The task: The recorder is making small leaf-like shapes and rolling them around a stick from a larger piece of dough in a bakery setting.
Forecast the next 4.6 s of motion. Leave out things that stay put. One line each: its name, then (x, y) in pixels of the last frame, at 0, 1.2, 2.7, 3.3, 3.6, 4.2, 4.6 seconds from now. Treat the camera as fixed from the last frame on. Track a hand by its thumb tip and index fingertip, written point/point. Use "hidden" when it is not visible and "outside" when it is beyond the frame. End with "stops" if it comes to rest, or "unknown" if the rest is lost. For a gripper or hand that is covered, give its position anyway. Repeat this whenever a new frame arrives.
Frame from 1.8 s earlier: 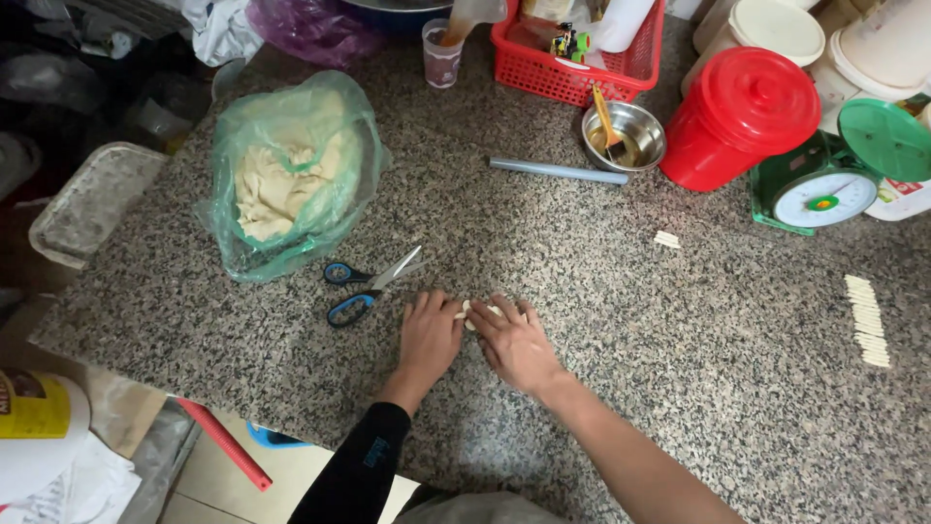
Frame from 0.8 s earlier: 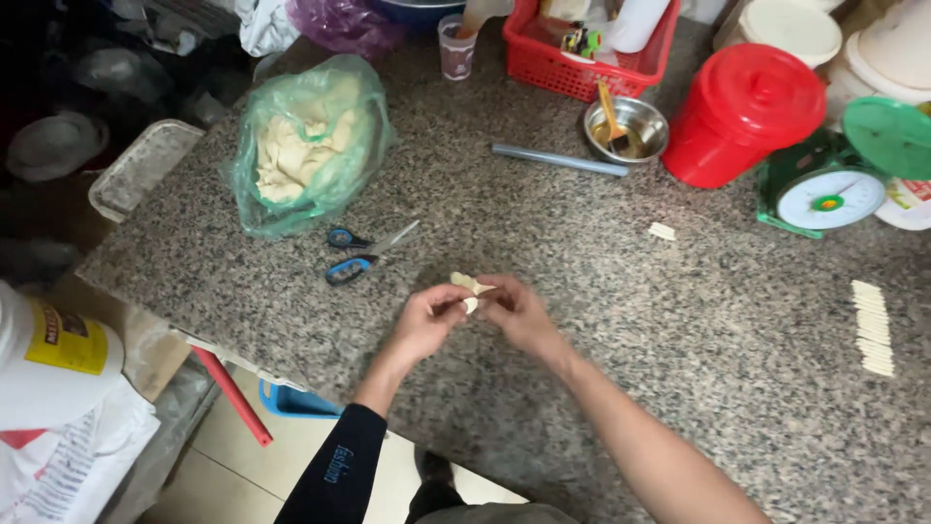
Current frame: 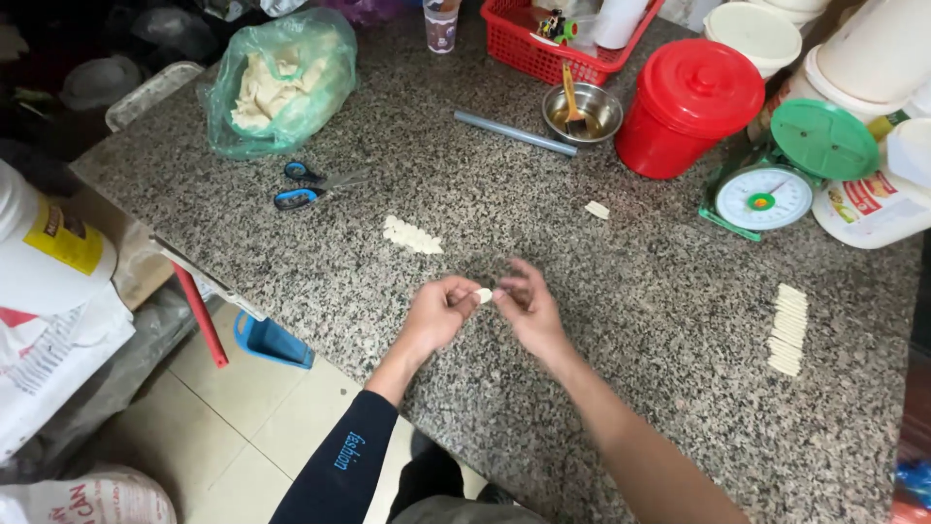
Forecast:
gray plastic rolling pin: (515, 134) (515, 134) (515, 134) (520, 135) (510, 159) (523, 268) (537, 290)
small piece of dough: (483, 295) (520, 291) stops
left hand: (479, 300)/(481, 295) (502, 306)/(511, 291) (515, 294)/(517, 273) (496, 159)/(505, 124) (487, 161)/(494, 146) (486, 281)/(505, 263) (497, 296)/(510, 274)
right hand: (497, 295)/(511, 261) (523, 309)/(526, 279) (553, 267)/(558, 250) (548, 234)/(556, 242) (547, 228)/(548, 237) (542, 277)/(556, 239) (541, 301)/(549, 272)

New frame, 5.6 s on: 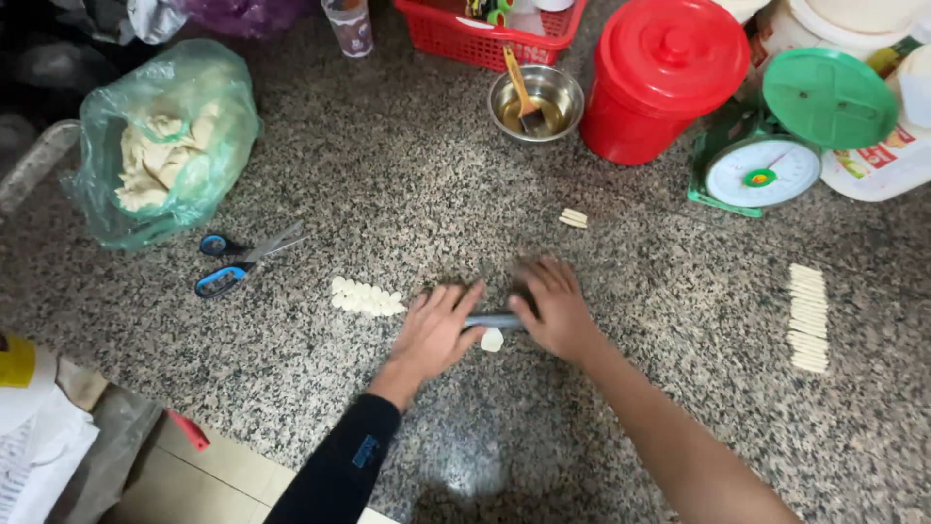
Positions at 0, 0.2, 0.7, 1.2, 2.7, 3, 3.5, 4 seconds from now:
gray plastic rolling pin: (484, 320) (484, 320) (473, 334) (481, 345) (444, 314) stops
left hand: (481, 320)/(473, 275) (462, 328)/(473, 300) (476, 300)/(470, 270) (476, 327)/(473, 289) (485, 346)/(484, 316) (490, 367)/(487, 331) (488, 372)/(480, 335) (487, 376)/(480, 340)
right hand: (513, 300)/(517, 267) (517, 333)/(519, 309) (515, 297)/(521, 273) (517, 325)/(521, 293) (508, 368)/(503, 340) (507, 363)/(503, 337) (500, 378)/(494, 338) (495, 380)/(495, 348)

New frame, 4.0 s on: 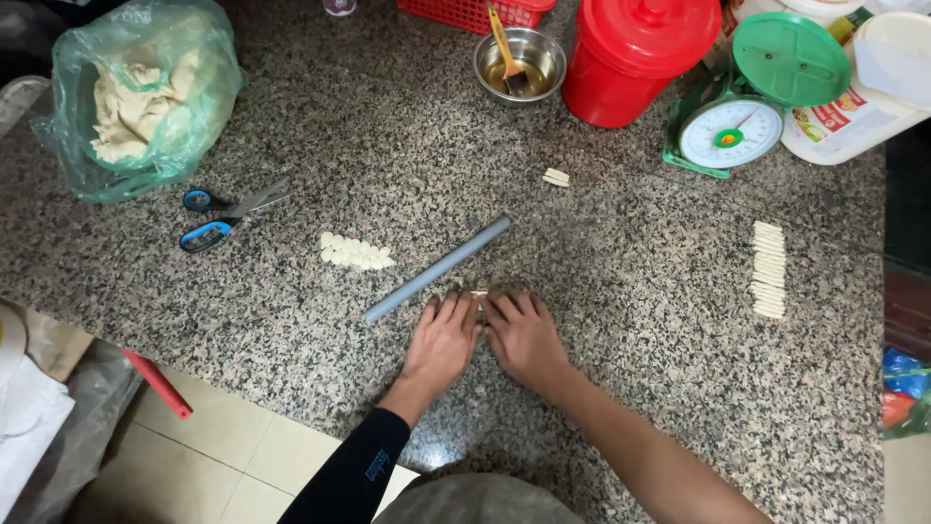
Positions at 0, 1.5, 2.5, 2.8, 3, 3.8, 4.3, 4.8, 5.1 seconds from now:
small piece of dough: (479, 294) (478, 307) (481, 321) (479, 320) (488, 330) (491, 319) stops
left hand: (479, 327)/(471, 294) (479, 337)/(471, 306) (472, 341)/(470, 319) (470, 329)/(471, 320) (474, 339)/(477, 331) (494, 339)/(483, 302) (489, 332)/(483, 294) (509, 354)/(497, 315) (498, 349)/(493, 310)
right hand: (487, 330)/(486, 300) (489, 349)/(483, 313) (492, 342)/(489, 320) (489, 327)/(489, 316) (498, 337)/(498, 324) (493, 341)/(494, 300) (498, 336)/(501, 297) (497, 355)/(505, 315) (504, 349)/(507, 308)

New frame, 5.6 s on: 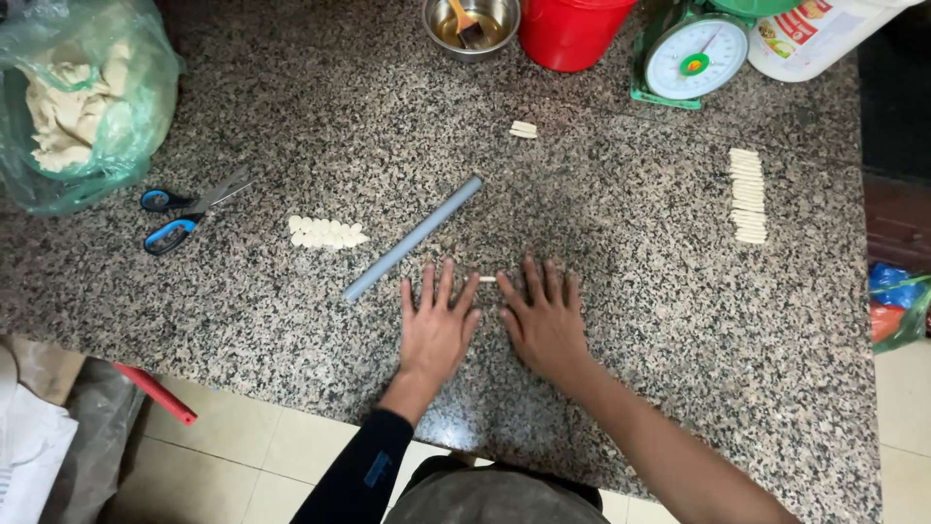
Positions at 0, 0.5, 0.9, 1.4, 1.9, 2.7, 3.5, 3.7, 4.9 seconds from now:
small piece of dough: (487, 279) (483, 271) (484, 273) (483, 279) (489, 248) (518, 143) (536, 139) stops
left hand: (477, 309)/(471, 271) (482, 291)/(473, 255) (478, 292)/(470, 255) (463, 284)/(465, 264) (474, 249)/(474, 243) (499, 143)/(501, 138) (495, 142)/(497, 135) (520, 159)/(519, 150) (303, 257)/(300, 236)
right hand: (502, 312)/(500, 272) (492, 294)/(492, 256) (495, 294)/(495, 257) (500, 287)/(499, 266) (507, 256)/(509, 245) (534, 150)/(538, 143) (549, 176)/(554, 169) (538, 191)/(532, 202) (389, 215)/(384, 217)

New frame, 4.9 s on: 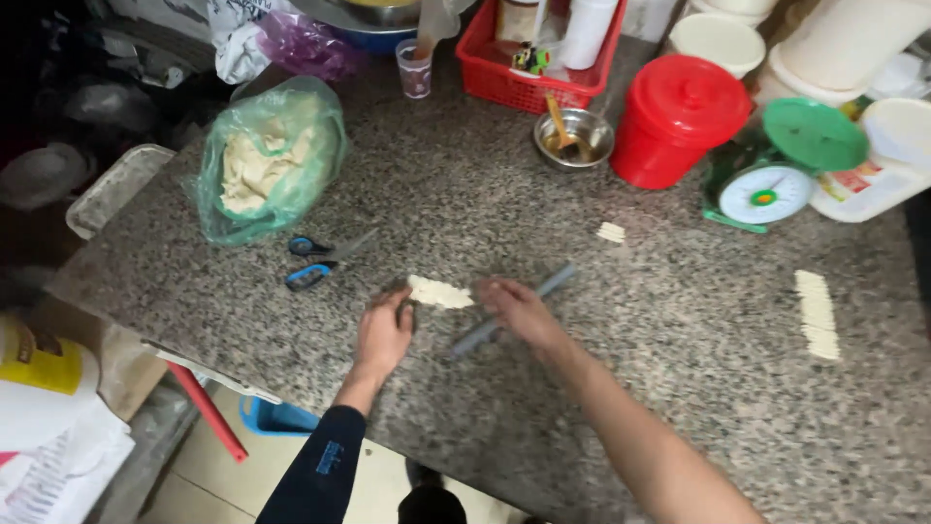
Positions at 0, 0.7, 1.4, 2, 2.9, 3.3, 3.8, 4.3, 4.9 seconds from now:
gray plastic rolling pin: (514, 310) (514, 310) (514, 310) (514, 310) (514, 310) (514, 310) (514, 310) (514, 310) (557, 321)
small piece of dough: hidden (429, 304) (465, 297) (557, 339) (563, 353) stops
left hand: (410, 309)/(408, 291) (412, 292)/(422, 279) (466, 296)/(465, 282) (566, 334)/(569, 317) (580, 374)/(574, 343) (588, 379)/(580, 345) (595, 360)/(573, 333) (622, 366)/(612, 325) (530, 342)/(530, 319)
right hand: (493, 282)/(481, 284) (429, 325)/(419, 295) (473, 296)/(471, 285) (610, 325)/(602, 319) (592, 369)/(586, 343) (602, 379)/(593, 354) (594, 335)/(594, 338) (614, 321)/(606, 327) (618, 329)/(633, 286)

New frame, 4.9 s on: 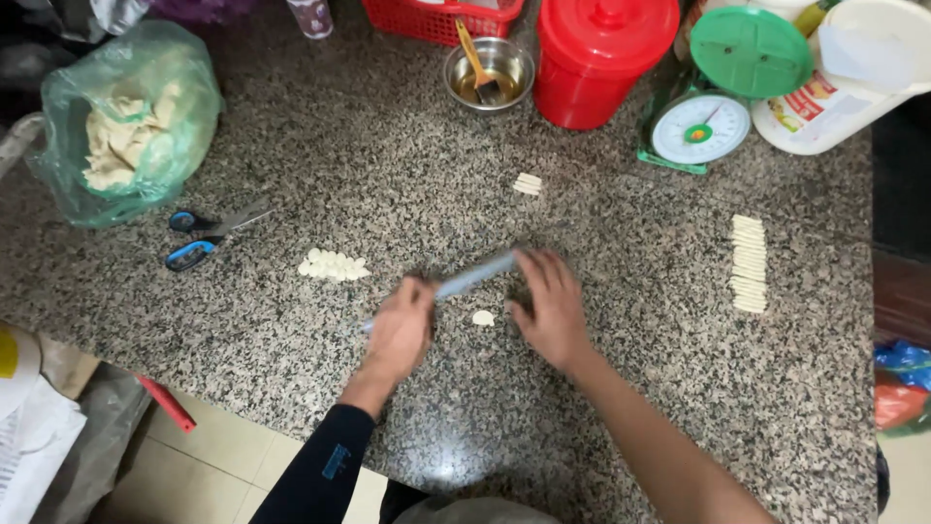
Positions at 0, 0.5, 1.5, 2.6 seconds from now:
gray plastic rolling pin: (448, 288) (466, 310) (465, 296) (465, 332)
left hand: (421, 312)/(425, 286) (461, 309)/(458, 280) (451, 309)/(457, 279) (464, 336)/(458, 297)
right hand: (508, 297)/(519, 248) (502, 305)/(504, 276) (498, 305)/(502, 285) (509, 322)/(514, 284)

